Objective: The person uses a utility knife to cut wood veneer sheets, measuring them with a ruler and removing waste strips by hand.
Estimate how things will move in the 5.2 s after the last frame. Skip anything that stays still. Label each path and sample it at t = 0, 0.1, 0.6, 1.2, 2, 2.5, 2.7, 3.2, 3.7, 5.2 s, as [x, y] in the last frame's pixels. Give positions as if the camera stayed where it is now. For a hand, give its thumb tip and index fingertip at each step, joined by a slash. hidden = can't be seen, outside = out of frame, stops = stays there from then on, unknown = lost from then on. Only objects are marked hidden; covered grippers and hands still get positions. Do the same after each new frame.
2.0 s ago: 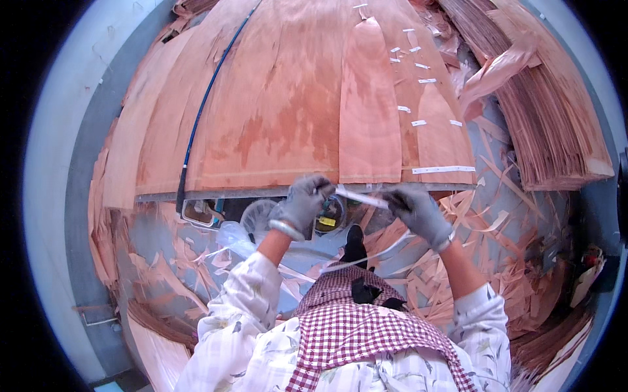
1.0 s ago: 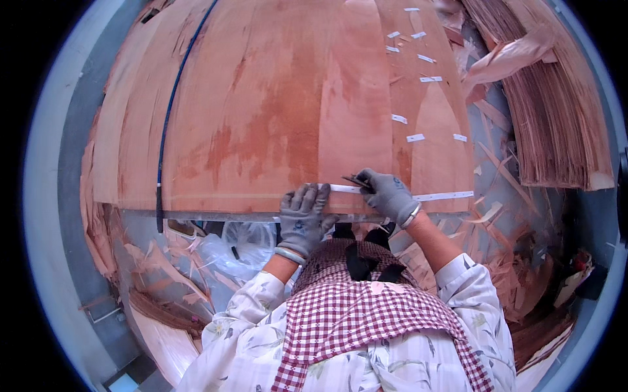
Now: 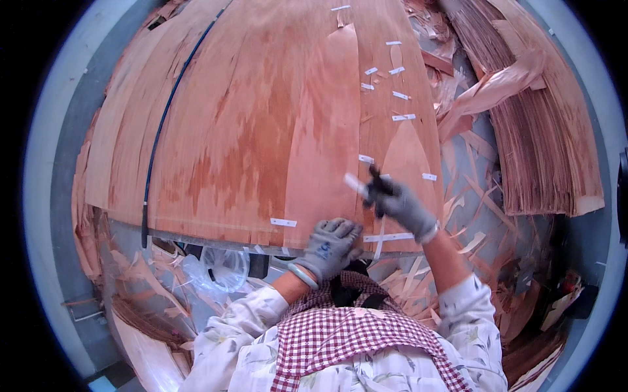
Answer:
black utility knife: [377, 180] [383, 142] [364, 151] [305, 154] [542, 233] [498, 140] [492, 119] [426, 29] [343, 17] [364, 26]
long white paper tape strip: [371, 198] [381, 165] [361, 161] [339, 208] [522, 230] [492, 140] [485, 125] [426, 36] [371, 26] [368, 37]
left hand: [351, 246]/[356, 219] [351, 215]/[357, 192] [365, 171]/[367, 152] [298, 171]/[294, 149] [276, 170]/[272, 149] [259, 194]/[256, 174] [264, 195]/[261, 175] [290, 193]/[283, 169] [365, 68]/[349, 55] [360, 37]/[349, 33]
right hand: [369, 195]/[365, 192] [374, 158]/[372, 158] [360, 162]/[359, 160] [303, 167]/[307, 172] [538, 234]/[538, 225] [503, 147]/[499, 141] [493, 124]/[490, 121] [431, 36]/[430, 36] [350, 23]/[348, 26] [370, 30]/[371, 32]

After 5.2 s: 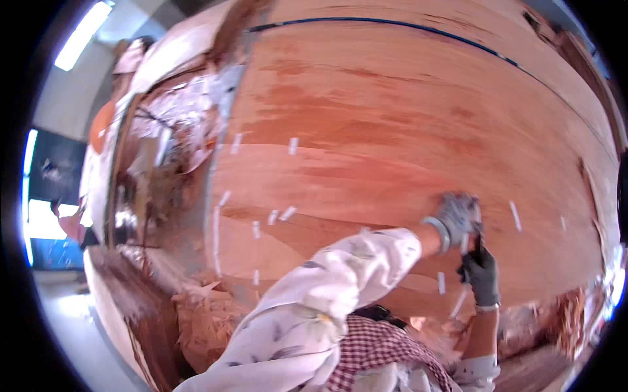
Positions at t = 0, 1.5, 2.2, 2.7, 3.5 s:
black utility knife: [479, 245] [421, 254] [459, 233] [476, 241] [486, 235]
long white paper tape strip: [465, 250] [425, 292] [450, 270] [463, 275] [476, 278]
left hand: [467, 239]/[478, 226] [416, 244]/[431, 225] [447, 216]/[462, 198] [454, 247]/[470, 229] [476, 230]/[489, 220]
right hand: [472, 253]/[471, 254] [421, 252]/[420, 244] [454, 237]/[453, 238] [464, 251]/[464, 254] [482, 245]/[480, 248]

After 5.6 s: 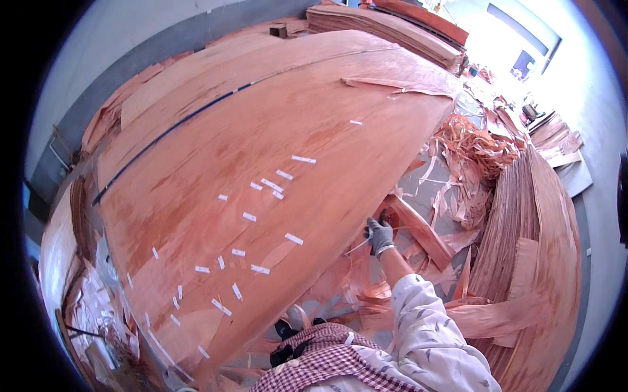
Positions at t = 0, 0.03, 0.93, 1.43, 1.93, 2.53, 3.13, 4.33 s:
black utility knife: [382, 218] [377, 217] [390, 222] [408, 222] [397, 204] [302, 184] [199, 190] [228, 166]
long white paper tape strip: [361, 244] [357, 244] [374, 248] [384, 247] [393, 245] [295, 197] [216, 207] [246, 193]
large patched veneer sheet: [275, 171] [272, 172] [269, 210] [292, 217] [276, 206] [252, 193] stops
left hand: [168, 366]/[165, 364] [168, 365]/[166, 363] [190, 391]/outside outside [174, 371]/[170, 369] [181, 237]/[173, 224] [193, 226]/[187, 212] [217, 190]/[216, 178]
right hand: [366, 218]/[367, 220] [364, 216]/[366, 220] [377, 225]/[381, 230] [398, 227]/[402, 232] [394, 216]/[393, 208] [299, 191]/[299, 188] [199, 199]/[200, 200] [227, 175]/[229, 176]

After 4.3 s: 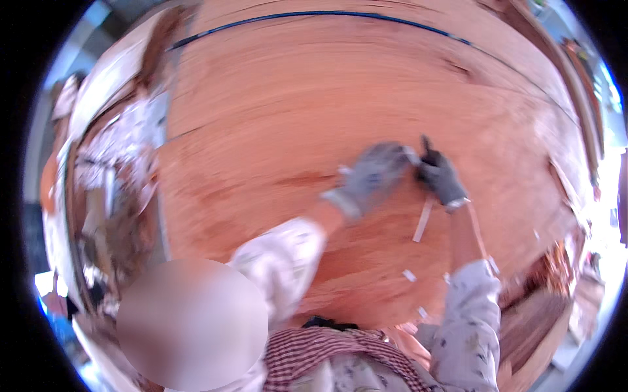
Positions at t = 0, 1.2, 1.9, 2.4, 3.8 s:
black utility knife: [428, 151] [260, 160] [280, 175] [290, 176] [328, 182]
long white paper tape strip: [426, 208] [286, 199] [274, 190] [284, 192] [319, 180]
left hand: [398, 177]/[408, 159] [235, 186]/[228, 162] [250, 199]/[239, 170] [263, 196]/[261, 172] [311, 205]/[318, 180]
right hand: [419, 162]/[419, 161] [255, 175]/[263, 169] [276, 193]/[281, 197] [286, 195]/[291, 198] [319, 196]/[326, 201]

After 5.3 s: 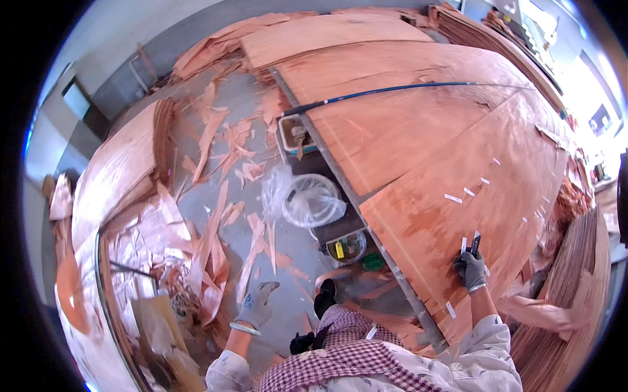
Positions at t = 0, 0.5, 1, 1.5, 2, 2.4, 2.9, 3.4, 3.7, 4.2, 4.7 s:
black utility knife: [475, 245] [447, 200] [428, 146] [404, 116] [427, 118] [395, 104] [391, 106] [395, 120] [377, 141] [366, 182] [364, 370]
long white paper tape strip: [464, 245] [436, 193] [415, 139] [391, 112] [414, 111] [383, 101] stops
long blue rod: [465, 83] [465, 83] [393, 29] [391, 30] [391, 30] [391, 30] [391, 30] [391, 30] [409, 46] [425, 31] [533, 204]
left hand: [267, 301]/[277, 289] [263, 168]/[267, 160] [290, 108]/[298, 94] [352, 115]/[358, 103] [359, 121]/[365, 108] [358, 119]/[364, 106] [374, 116]/[382, 106] [362, 115]/[373, 114] [290, 87]/[291, 80] [312, 161]/[315, 164] [329, 295]/[333, 291]
right hand: [465, 254]/[464, 252] [438, 205]/[438, 202] [416, 148]/[417, 149] [393, 116]/[393, 120] [413, 117]/[412, 118] [385, 106]/[386, 109] [383, 110]/[386, 114] [384, 123]/[386, 128] [370, 144]/[379, 142] [349, 180]/[353, 179] [356, 363]/[350, 360]

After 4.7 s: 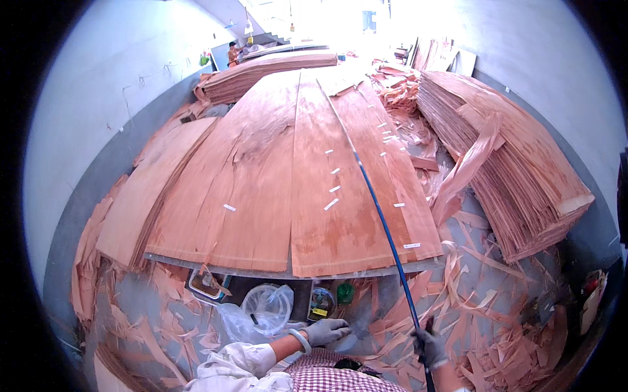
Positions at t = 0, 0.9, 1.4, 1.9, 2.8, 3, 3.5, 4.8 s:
large patched veneer sheet: [345, 171] [345, 171] [345, 171] [345, 171] [345, 171] [345, 171] [345, 171] [360, 161]
long blue rod: [358, 162] [385, 178] [373, 167] [319, 191] [317, 201] [315, 193] [316, 169] [283, 155]
narrow veneer scrap strip: [342, 86] [349, 83] [345, 71] [268, 87] [259, 94] [249, 98] [243, 100] [243, 100]
left hand: [349, 332]/[348, 329] [329, 280]/[332, 282] [356, 290]/[356, 292] [351, 295]/[351, 297] [341, 295]/[348, 292] [347, 297]/[356, 294] [332, 276]/[336, 273] [349, 218]/[343, 202]
right hand: [419, 331]/[415, 336] [417, 374]/[419, 375] [427, 384]/[428, 385] [426, 391]/outside outside outside [424, 381]/[429, 379] [403, 347]/[404, 349]

